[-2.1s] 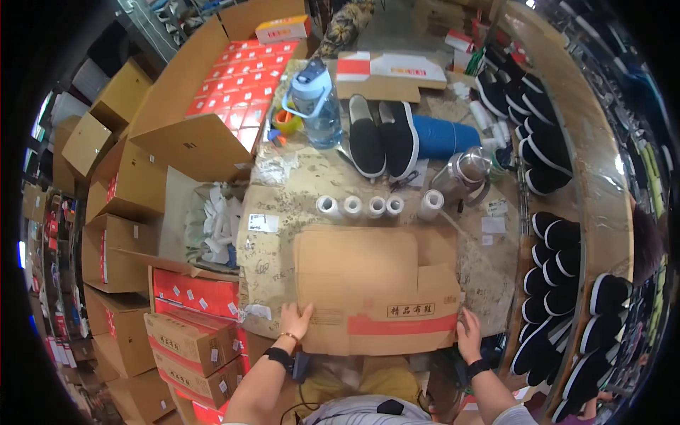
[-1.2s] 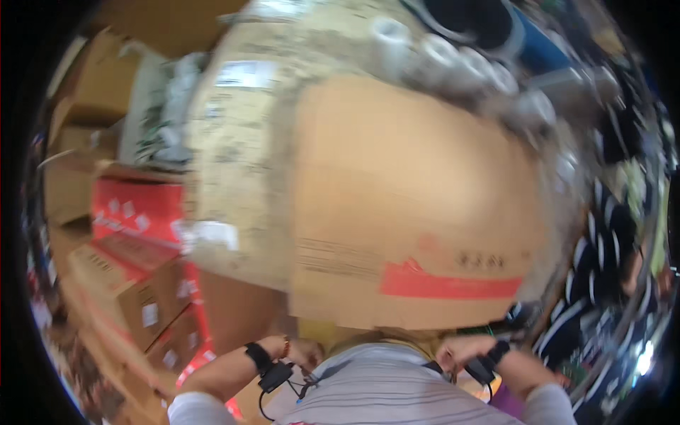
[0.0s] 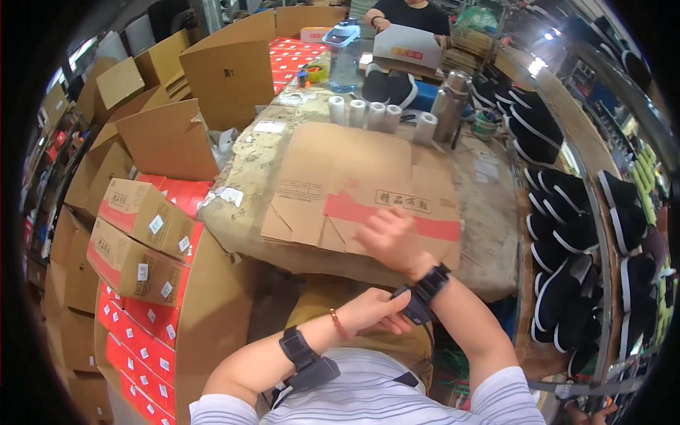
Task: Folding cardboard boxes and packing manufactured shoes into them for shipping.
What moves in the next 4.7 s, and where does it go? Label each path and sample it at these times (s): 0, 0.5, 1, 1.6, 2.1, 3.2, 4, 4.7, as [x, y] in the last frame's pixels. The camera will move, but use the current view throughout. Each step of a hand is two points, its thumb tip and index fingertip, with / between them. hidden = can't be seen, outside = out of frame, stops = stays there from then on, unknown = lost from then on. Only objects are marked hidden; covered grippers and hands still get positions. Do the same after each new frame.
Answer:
brown shoebox with red stripe: [363, 193] [363, 193] [363, 193] [368, 196] [377, 198] [380, 178] [365, 199] [366, 199]
left hand: [407, 289]/[408, 313] [344, 153]/[342, 152] [361, 212]/[369, 202] [282, 223]/[268, 201] [269, 225]/[262, 195] [334, 152]/[327, 124] [334, 191]/[337, 162] [340, 194]/[337, 171]
right hand: [362, 236]/[370, 236] [313, 309]/[330, 250] [308, 290]/[316, 273] [443, 258]/[461, 234] [439, 262]/[465, 228] [443, 179]/[454, 149] [512, 157]/[515, 163] [562, 169]/[560, 173]

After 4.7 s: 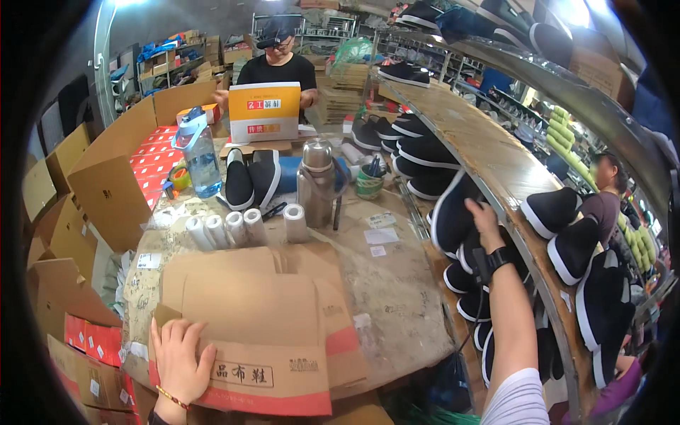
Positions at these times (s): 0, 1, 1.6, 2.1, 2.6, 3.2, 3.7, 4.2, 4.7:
brown shoebox with red stripe: [244, 340] [182, 345] [185, 327] [230, 338] [233, 323] [243, 333] [117, 293] [131, 261] [135, 261]
black slip-on shoe: [450, 216] [241, 381] [229, 358] hidden hidden hidden hidden hidden hidden
black slip-on shoe: [465, 207] [376, 415] [204, 324] hidden hidden hidden hidden hidden hidden
left hand: [213, 352]/[201, 328] [251, 369]/[218, 326] [173, 353]/[170, 351] [180, 345]/[182, 340] [239, 368]/[217, 304] [205, 379]/[181, 340] [123, 321]/[129, 312] [121, 280]/[128, 300] [165, 338]/[150, 331]
right hand: [469, 200]/[468, 202] [389, 371]/[366, 357] [287, 282]/[286, 279] [323, 262]/[319, 244] [307, 297]/[296, 260] [341, 296]/[325, 258] [258, 337]/[244, 314] [248, 339]/[242, 319] [201, 231]/[202, 222]

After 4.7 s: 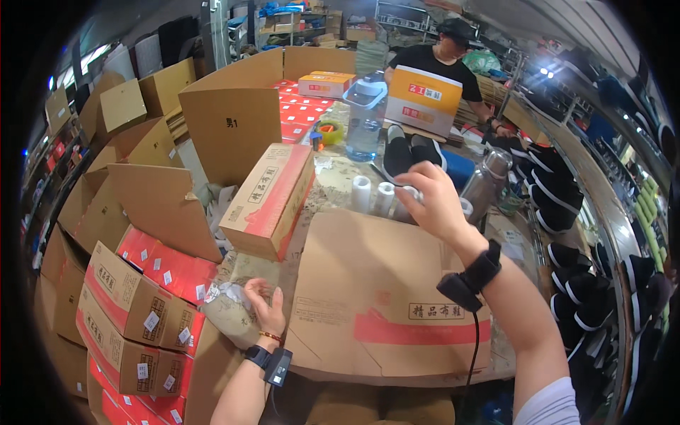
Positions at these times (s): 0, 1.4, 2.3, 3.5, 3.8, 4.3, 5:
brown shoebox with red stripe: [388, 297] [388, 297] [388, 297] [388, 297] [388, 297] [388, 297] [410, 304]
white label roll: [406, 203] [320, 290] [322, 288] [333, 261] [362, 178] [389, 197] [417, 207]
small white sticker: hidden hidden [318, 291] [249, 252] stops
left hand: [277, 291]/[258, 278] [312, 285]/[312, 278] [314, 289]/[313, 283] [257, 263]/[248, 255] [266, 263]/[260, 257] [274, 263]/[267, 264] [271, 313]/[284, 298]
right hand: [398, 196]/[399, 187] [333, 294]/[328, 282] [330, 294]/[324, 285] [349, 259]/[343, 256] [369, 184]/[372, 178] [385, 202]/[388, 186] [450, 364]/[472, 338]

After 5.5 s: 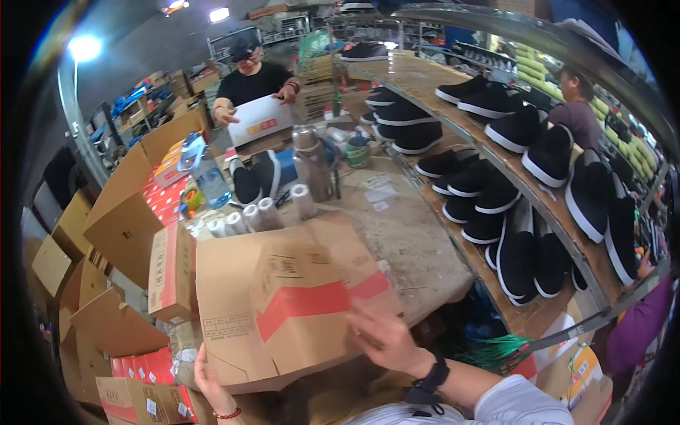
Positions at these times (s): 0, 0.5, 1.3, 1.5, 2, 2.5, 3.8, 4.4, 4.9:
brown shoebox with red stripe: [282, 308] [320, 305] [303, 302] [297, 309] [293, 308] [302, 290] [299, 290] [293, 294] [275, 272]
black slip-on shoe: [467, 175] [467, 175] [467, 175] [467, 175] hidden hidden [452, 184] [442, 187] [394, 265]
black slip-on shoe: [478, 181] [478, 181] [478, 181] [478, 181] hidden hidden [465, 180] [460, 174] [456, 234]
left hand: [215, 364]/[204, 343] [309, 400]/[263, 352] [316, 380]/[269, 344] [296, 373]/[252, 351] [181, 313]/[195, 290] [264, 317]/[222, 270] [280, 321]/[260, 290] [281, 322]/[261, 292] [307, 327]/[302, 302]
right hand: [358, 337]/[354, 308] [413, 283]/[406, 261] [393, 292]/[398, 268] [380, 301]/[381, 277] [374, 232]/[359, 193] [366, 233]/[366, 226] [464, 184]/[475, 176] [461, 165]/[464, 166] [418, 251]/[402, 241]

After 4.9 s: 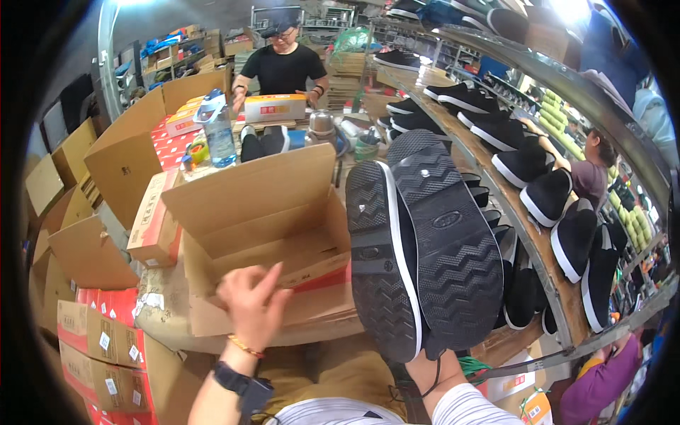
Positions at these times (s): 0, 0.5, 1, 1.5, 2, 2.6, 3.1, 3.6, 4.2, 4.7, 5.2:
brown shoebox with red stripe: [266, 234] [266, 234] [272, 224] [269, 256] [289, 259] [97, 379] outside [123, 424] stops
brown shoebox with red stripe: [287, 313] [287, 313] [287, 313] [287, 313] [287, 313] [287, 313] [287, 313] [270, 268] [265, 268] [255, 262] [262, 239]
black slip-on shoe: [380, 255] [291, 253] [280, 267] hidden hidden hidden hidden hidden hidden hidden hidden
black slip-on shoe: [446, 239] [396, 178] [271, 236] hidden hidden hidden hidden hidden hidden hidden hidden
left hand: [282, 293]/[284, 266] [256, 278]/[264, 261] [222, 244]/[186, 214] [244, 278]/[244, 244] [279, 307]/[277, 262] outside/[147, 397] outside [176, 384]/[165, 372] [203, 326]/[177, 297] [193, 316]/[178, 291] [178, 227]/[188, 214]
right hand: [406, 246]/[395, 233] [351, 220]/[348, 204] [350, 202]/[348, 191] [343, 256]/[317, 209] [366, 242]/[357, 218] [239, 403]/[208, 353] [256, 381]/[243, 373] [375, 286]/[373, 278] [350, 306]/[368, 275] [332, 300]/[344, 269] [299, 240]/[287, 230]

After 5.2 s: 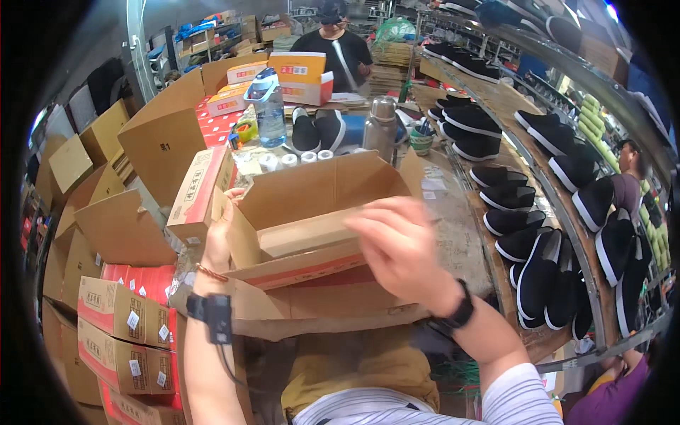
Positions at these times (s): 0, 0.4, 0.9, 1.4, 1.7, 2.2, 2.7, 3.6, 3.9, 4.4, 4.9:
brown shoebox with red stripe: [319, 223] [328, 223] [334, 251] [338, 257] [329, 254] [319, 210] [319, 210] [319, 222] [322, 245] [323, 245] [253, 272]
black slip-on shoe: [535, 278] [535, 278] [535, 278] [527, 280] [536, 277] [448, 260] [351, 233] [326, 268] hidden hidden hidden
black slip-on shoe: [564, 292] [564, 292] [564, 292] [558, 285] [553, 267] [509, 258] [434, 264] [321, 234] hidden hidden hidden
left hand: [227, 207]/[238, 194] [281, 240]/[250, 181] [273, 246]/[251, 194] [307, 263]/[302, 241] [310, 260]/[314, 239] [375, 282]/[379, 256] [311, 251]/[318, 235] [267, 236]/[236, 202] [263, 252]/[267, 233] [317, 292]/[311, 232] [283, 372]/[225, 312]
right hand: [374, 225]/[363, 215] [426, 171]/[428, 163] [385, 220]/[398, 195] [538, 262]/[548, 265] [550, 255]/[557, 266] [481, 266]/[468, 257] [445, 253]/[421, 234] [386, 208]/[388, 193] [395, 255]/[372, 200] [383, 263]/[365, 219] [378, 296]/[353, 285]

